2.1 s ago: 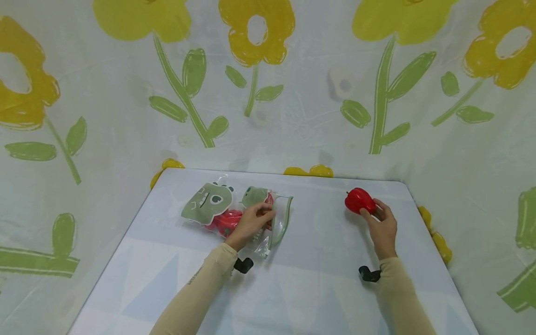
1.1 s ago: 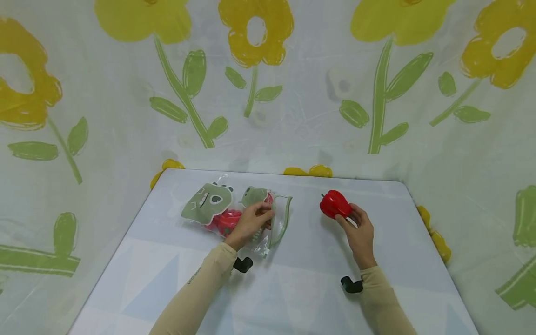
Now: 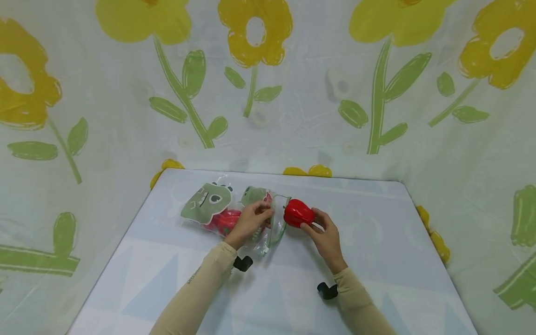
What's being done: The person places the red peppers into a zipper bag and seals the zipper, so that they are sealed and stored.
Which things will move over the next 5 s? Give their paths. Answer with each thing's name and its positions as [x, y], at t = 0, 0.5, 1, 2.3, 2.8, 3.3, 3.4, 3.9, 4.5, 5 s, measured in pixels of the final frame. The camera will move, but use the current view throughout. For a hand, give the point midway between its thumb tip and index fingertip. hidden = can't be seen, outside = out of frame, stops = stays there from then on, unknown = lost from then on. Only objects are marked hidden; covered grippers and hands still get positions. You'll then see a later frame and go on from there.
red bell pepper: [297, 213] [287, 216] [287, 221] [279, 211] [275, 209] [270, 205] [267, 204] [263, 203] stops
left hand: [272, 210] [272, 210] [272, 210] [273, 210] [273, 210] [273, 210] [273, 210] [274, 211] [270, 208] [259, 209]
right hand: [306, 217] [294, 218] [296, 223] [287, 214] [282, 211] [277, 211] [276, 211] [273, 213] [288, 210] [296, 212]

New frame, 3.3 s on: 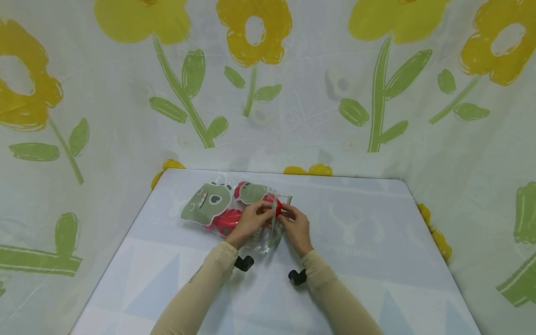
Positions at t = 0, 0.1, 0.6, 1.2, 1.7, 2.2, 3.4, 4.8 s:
left hand: [273, 209] [274, 210] [275, 210] [271, 207] [260, 208] [253, 235] [258, 255] [261, 255]
right hand: [278, 211] [277, 211] [274, 213] [289, 209] [297, 211] [303, 214] [285, 242] [265, 259]

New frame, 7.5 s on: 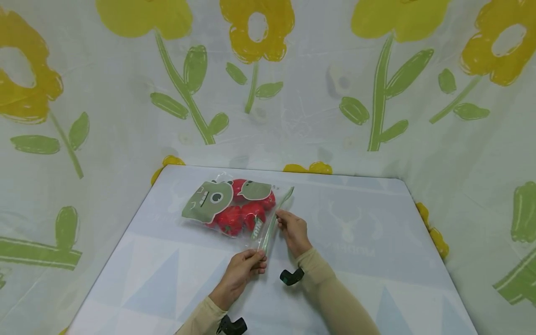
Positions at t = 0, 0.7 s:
right hand: [275, 212] [280, 201]

